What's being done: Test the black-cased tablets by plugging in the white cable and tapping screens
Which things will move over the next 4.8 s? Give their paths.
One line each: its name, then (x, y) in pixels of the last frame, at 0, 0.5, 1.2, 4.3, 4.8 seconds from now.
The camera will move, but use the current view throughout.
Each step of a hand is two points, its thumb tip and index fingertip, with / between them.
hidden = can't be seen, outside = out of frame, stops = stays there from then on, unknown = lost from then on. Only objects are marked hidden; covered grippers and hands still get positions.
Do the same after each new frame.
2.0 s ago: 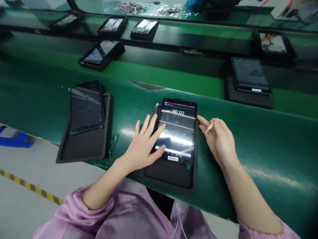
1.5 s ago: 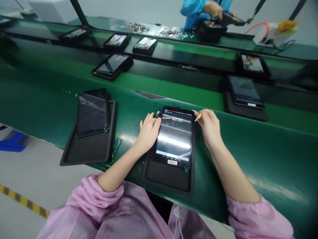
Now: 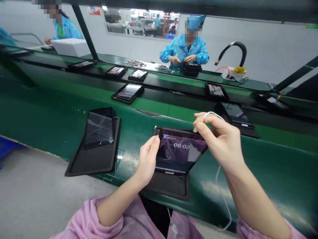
black-cased tablet with white label: (178, 151) (178, 151) (172, 153) stops
white cable with yellowish plug: (219, 183) (210, 173) (215, 194) hidden (203, 203)
left hand: (158, 136)/(167, 141) (163, 127)/(165, 138) (167, 166)/(160, 139) (170, 167)/(163, 142) (170, 165)/(161, 142)
right hand: (195, 121)/(198, 132) (197, 116)/(190, 124) (178, 236)/(165, 221) unknown

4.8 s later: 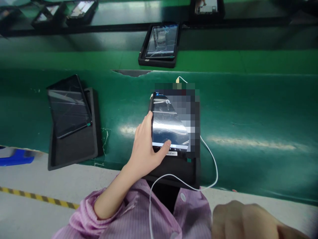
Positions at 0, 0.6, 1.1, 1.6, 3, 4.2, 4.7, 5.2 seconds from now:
black-cased tablet with white label: (172, 123) (172, 123) (172, 123) (172, 123) (167, 113) (171, 30) stops
black-cased tablet: (162, 41) (162, 41) (162, 41) (162, 41) (162, 41) (254, 17) (302, 18) (166, 173)
black foam tray: (173, 146) (173, 146) (173, 146) (173, 146) (165, 131) (172, 41) stops
black foam tray: (160, 46) (160, 46) (160, 46) (160, 46) (216, 41) (233, 46) (233, 82) (170, 171)
white cable with yellowish plug: (216, 178) (213, 179) (214, 174) (216, 172) (214, 136) (226, 119) (225, 142) (225, 188)
left hand: (168, 140)/(153, 111) (169, 140)/(156, 112) (174, 160)/(154, 118) (176, 157)/(155, 119) (139, 126)/(141, 124) (215, 50)/(208, 51) (194, 96)/(193, 94) (139, 180)/(147, 164)
right hand: outside (161, 222)/(153, 224) (190, 89)/(190, 95) (166, 81)/(177, 87) (224, 64)/(221, 65) (259, 45)/(255, 40) unknown

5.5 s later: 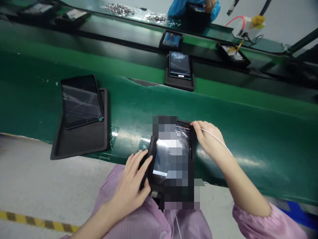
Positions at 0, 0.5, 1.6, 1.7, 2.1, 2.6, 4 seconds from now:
black-cased tablet: (171, 156) (172, 161) (185, 139) (192, 142) (195, 144) (196, 144) (173, 126)
black foam tray: (169, 165) (169, 161) (175, 144) stops
white cable with yellowish plug: (211, 183) (217, 181) (246, 156) (263, 168) (230, 157) (227, 155) (226, 172)
left hand: (142, 176)/(152, 156) (152, 176)/(154, 153) (153, 133)/(161, 129) (154, 137)/(161, 132) (153, 143)/(162, 136) (157, 143)/(171, 137) (165, 96)/(163, 93)
right hand: (193, 123)/(189, 129) (192, 124)/(187, 131) (255, 98)/(249, 100) (281, 91)/(270, 92) unknown

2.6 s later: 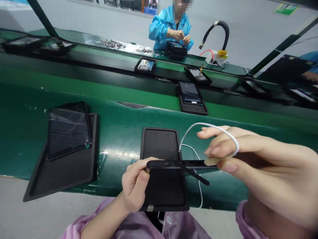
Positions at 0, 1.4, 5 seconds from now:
black-cased tablet: (184, 166) (164, 147) (162, 146)
white cable with yellowish plug: (200, 186) (215, 195) (186, 181)
left hand: (141, 174)/(157, 164) (151, 121)/(150, 117) (161, 158)/(147, 135)
right hand: (215, 159)/(217, 159) (199, 147)/(194, 146) outside

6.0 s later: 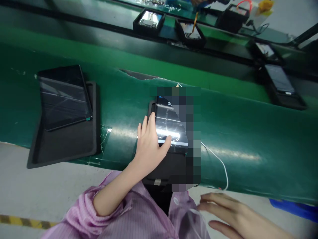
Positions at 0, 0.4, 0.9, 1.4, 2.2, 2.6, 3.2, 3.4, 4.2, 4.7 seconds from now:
black-cased tablet: (172, 125) (172, 125) (172, 125) (172, 125) (176, 129) (184, 107) (194, 43) (199, 43) stops
black-cased tablet: (65, 97) (65, 97) (65, 97) (65, 97) (65, 97) (65, 97) (65, 97) (65, 97) (145, 111) (168, 114)
black foam tray: (169, 146) (169, 146) (169, 146) (169, 146) (175, 152) (179, 127) (193, 58) (201, 57) stops
black foam tray: (66, 125) (66, 125) (66, 125) (66, 125) (66, 125) (66, 125) (66, 125) (66, 125) (150, 141) (170, 143)
white cable with yellowish plug: (225, 173) (225, 173) (218, 156) (213, 152) (216, 146) (228, 153) (221, 140) (219, 136) (195, 149) (200, 163)
left hand: (168, 136)/(156, 113) (169, 139)/(157, 115) (167, 148)/(158, 121) (168, 150)/(168, 127) (168, 163)/(165, 132) (164, 151)/(172, 129) (179, 80)/(174, 64) (168, 82)/(161, 66) (122, 121)/(128, 125) (154, 81)/(159, 91)
right hand: (211, 221)/(197, 211) (189, 91)/(188, 95) (174, 83)/(176, 92) (172, 84)/(176, 90) (220, 67)/(213, 77) (225, 82)/(217, 89) (228, 82)/(217, 87) (225, 84)/(218, 87) (179, 103)/(176, 109) (200, 109)/(191, 114)

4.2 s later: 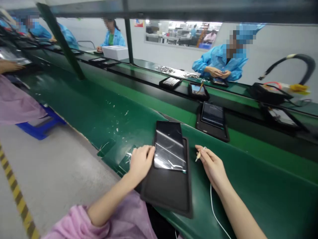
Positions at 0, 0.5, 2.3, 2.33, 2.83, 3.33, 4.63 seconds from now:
black-cased tablet: (169, 146) (190, 157) (220, 161) (220, 161) (206, 148) (187, 155) (187, 159)
black foam tray: (168, 174) (188, 186) (184, 181) stops
white cable with yellowish plug: (212, 206) (220, 229) hidden hidden outside (238, 230) (238, 230)
left hand: (152, 148)/(153, 153) (182, 127)/(185, 135) (180, 150)/(181, 145) (180, 150)/(181, 146) (184, 134)/(183, 143) (179, 129)/(185, 140) (176, 157)/(179, 144)
right hand: (200, 150)/(197, 154) (218, 162)/(210, 164) unknown

